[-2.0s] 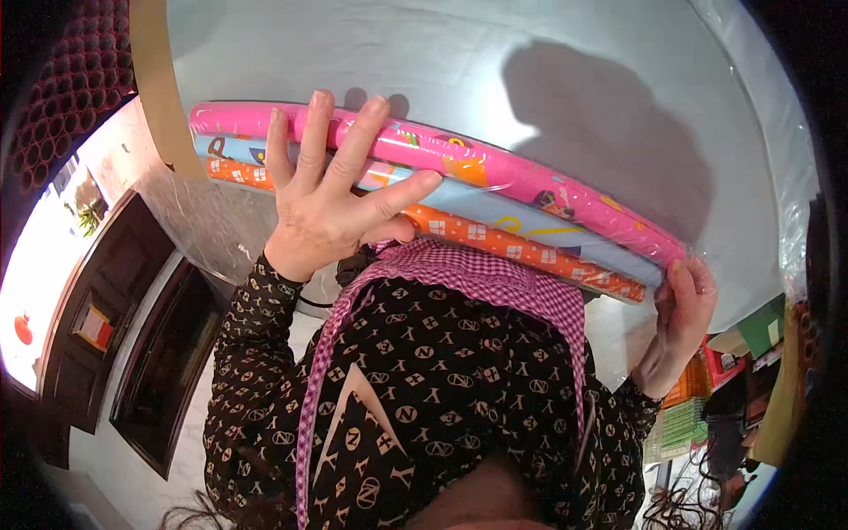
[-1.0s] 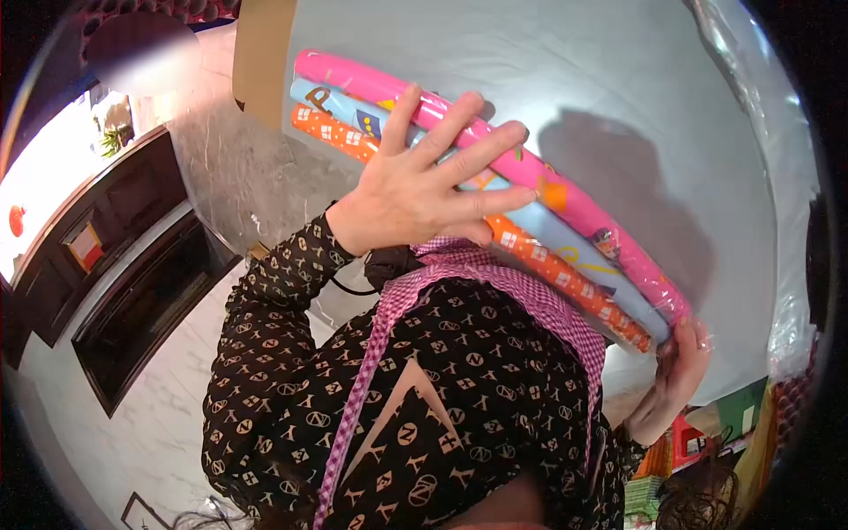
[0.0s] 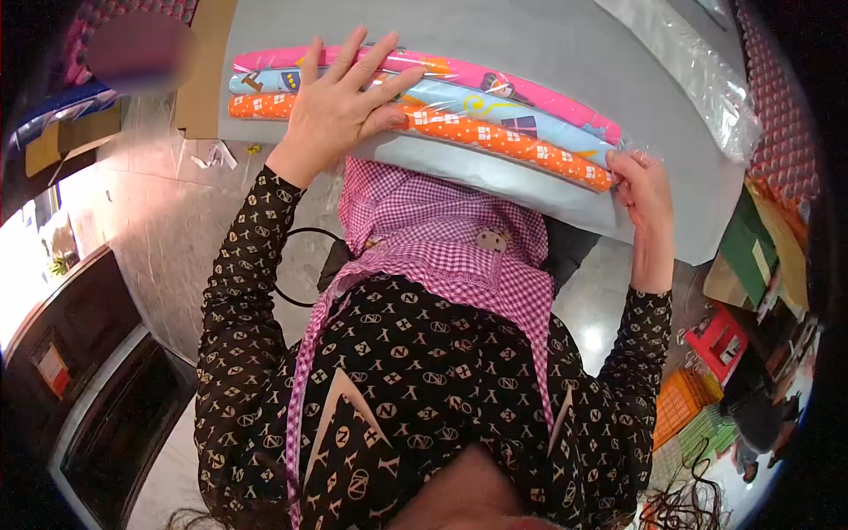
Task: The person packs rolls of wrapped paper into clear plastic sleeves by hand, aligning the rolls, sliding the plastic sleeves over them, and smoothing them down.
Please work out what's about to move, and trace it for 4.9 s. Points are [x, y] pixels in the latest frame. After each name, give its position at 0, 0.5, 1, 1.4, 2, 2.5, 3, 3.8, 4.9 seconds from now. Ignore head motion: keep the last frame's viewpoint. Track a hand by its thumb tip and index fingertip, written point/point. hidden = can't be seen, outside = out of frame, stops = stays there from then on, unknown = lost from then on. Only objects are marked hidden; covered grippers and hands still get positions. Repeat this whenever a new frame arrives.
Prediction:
three wrapping paper rolls in a clear sleeve: [431, 97] [437, 101] [432, 101] [433, 103] [431, 102] [425, 90] [429, 96] [446, 94] [442, 113]
right hand: [612, 151]/[616, 168] [617, 159]/[620, 177] [615, 163]/[612, 174] [611, 180]/[609, 183] [607, 181]/[608, 194] [614, 180]/[615, 193] [648, 197]/[683, 156] [620, 170]/[622, 141] [650, 205]/[663, 185]

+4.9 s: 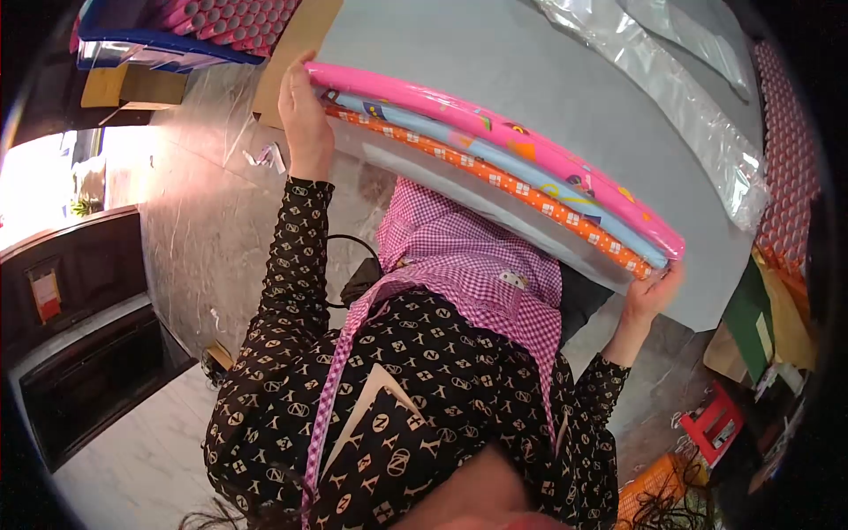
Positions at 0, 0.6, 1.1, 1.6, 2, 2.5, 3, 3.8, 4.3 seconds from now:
three wrapping paper rolls in a clear sleeve: [493, 152] [507, 124] [484, 104] [481, 104] [483, 91] [492, 105] [509, 114] [492, 101] [487, 101]
left hand: [293, 65]/[315, 54] [350, 23]/[336, 13] [455, 71]/[437, 32] [479, 95]/[464, 46] [524, 136]/[520, 88] [523, 130]/[526, 84] [524, 129]/[530, 85] [525, 130]/[528, 84] [524, 130]/[526, 93]
right hand: [657, 262]/[670, 245] [626, 232]/[627, 220] [622, 216]/[623, 208] [621, 217]/[622, 206] [621, 215]/[623, 202] [634, 234]/[652, 206] [675, 245]/[685, 241] [669, 242]/[667, 226] [624, 220]/[628, 212]

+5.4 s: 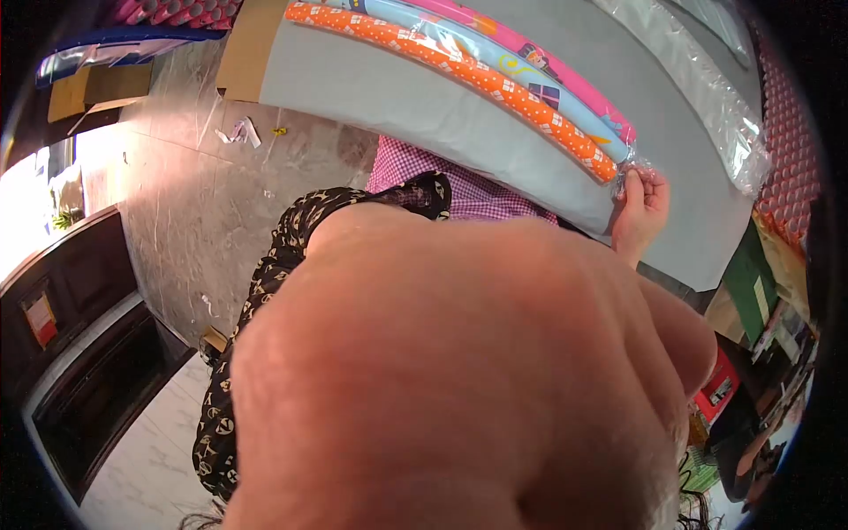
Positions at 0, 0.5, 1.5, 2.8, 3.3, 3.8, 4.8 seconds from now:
left hand: [366, 487]/[508, 483] [482, 478]/[558, 466] [518, 427]/[599, 400] [581, 133]/[586, 76] stops
right hand: [631, 172]/[639, 170] [632, 172]/[639, 168] [643, 171]/[652, 159] [653, 178]/[647, 170] [638, 177]/[633, 173] [625, 171]/[621, 173] [630, 167]/[633, 167]

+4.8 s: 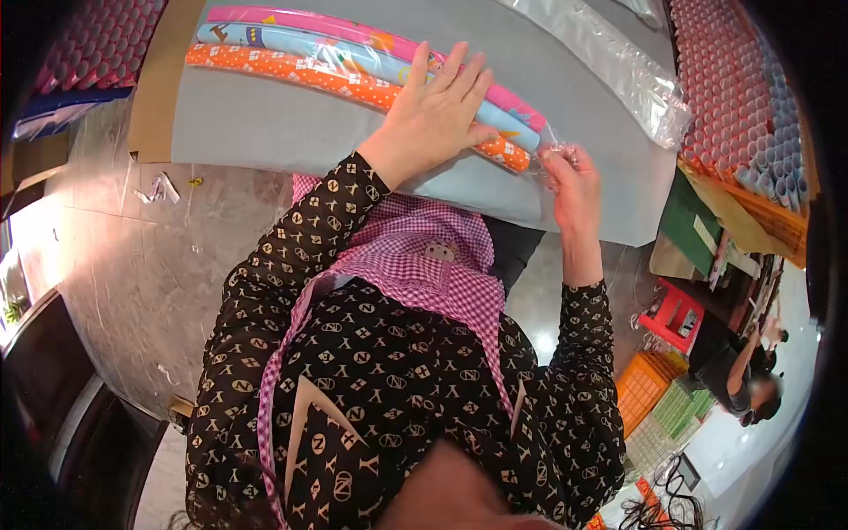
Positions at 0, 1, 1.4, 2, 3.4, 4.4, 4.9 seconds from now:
right hand: [547, 152]/[549, 152] [557, 162]/[546, 152] [547, 162]/[535, 154] [547, 153]/[532, 147] [557, 162]/[542, 148] [542, 168]/[528, 151] [555, 167]/[547, 155]

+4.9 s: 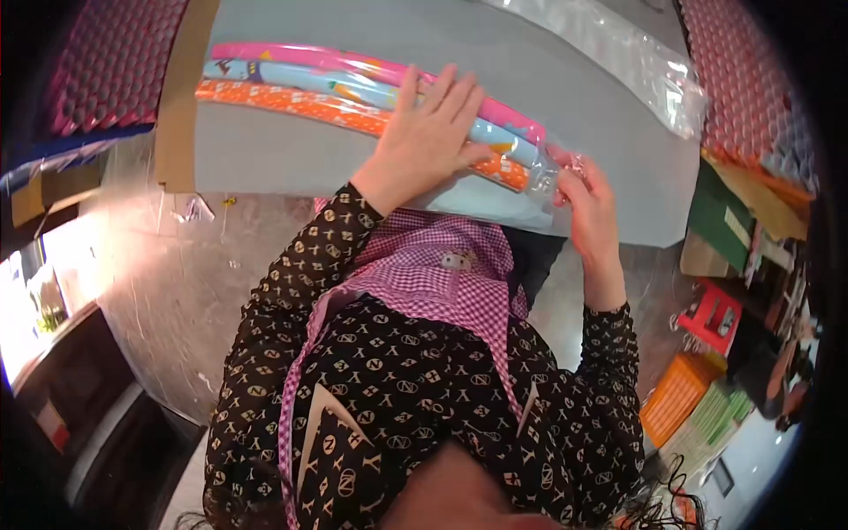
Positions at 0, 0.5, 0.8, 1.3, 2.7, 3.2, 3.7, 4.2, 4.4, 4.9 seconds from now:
three wrapping paper rolls in a clear sleeve: [374, 94] [372, 99] [378, 99] [374, 96] [374, 101] [392, 105] [423, 110] [418, 110] [408, 104] [375, 97]
left hand: [488, 153]/[477, 94] [486, 159]/[477, 97] [484, 160]/[478, 98] [485, 160]/[476, 98] [481, 165]/[477, 101] [478, 158]/[477, 97] [479, 159]/[475, 95] [471, 155]/[472, 93] [471, 154]/[470, 90] [461, 151]/[457, 85]
right hand: [562, 172]/[554, 160] [551, 174]/[538, 159] [550, 179]/[538, 164] [540, 170]/[544, 157] [532, 159]/[537, 160] [562, 180]/[563, 176] [585, 199]/[578, 188] [549, 196]/[573, 156] [525, 195]/[545, 136] [534, 177]/[538, 144]

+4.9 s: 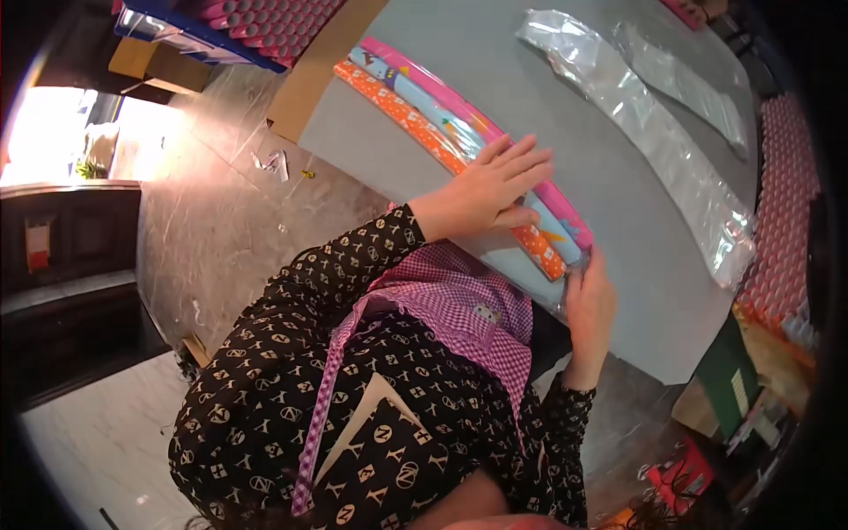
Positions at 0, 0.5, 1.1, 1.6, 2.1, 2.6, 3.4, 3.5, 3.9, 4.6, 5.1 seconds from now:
three wrapping paper rolls in a clear sleeve: [480, 147] [478, 163] [461, 163] [468, 168] [487, 162] [476, 146] [454, 121] [452, 118] [455, 118] [451, 115] [450, 112]
left hand: [528, 221]/[547, 166] [371, 46]/[366, 43] [334, 18]/[358, 33] [342, 31]/[357, 46] [373, 62]/[368, 54] [515, 220]/[554, 160] [536, 236]/[575, 179] [534, 235]/[575, 178] [530, 233]/[566, 181] [560, 236]/[583, 220] [569, 230]/[581, 219]
right hand: [577, 270]/[592, 244] [568, 291]/[574, 282] [570, 319]/[573, 319] [573, 308]/[579, 308] [594, 278]/[596, 265] [593, 258]/[596, 249] [573, 237]/[584, 239] [571, 240]/[580, 246] [577, 235]/[572, 247] [593, 232]/[585, 233] [598, 236]/[593, 232]

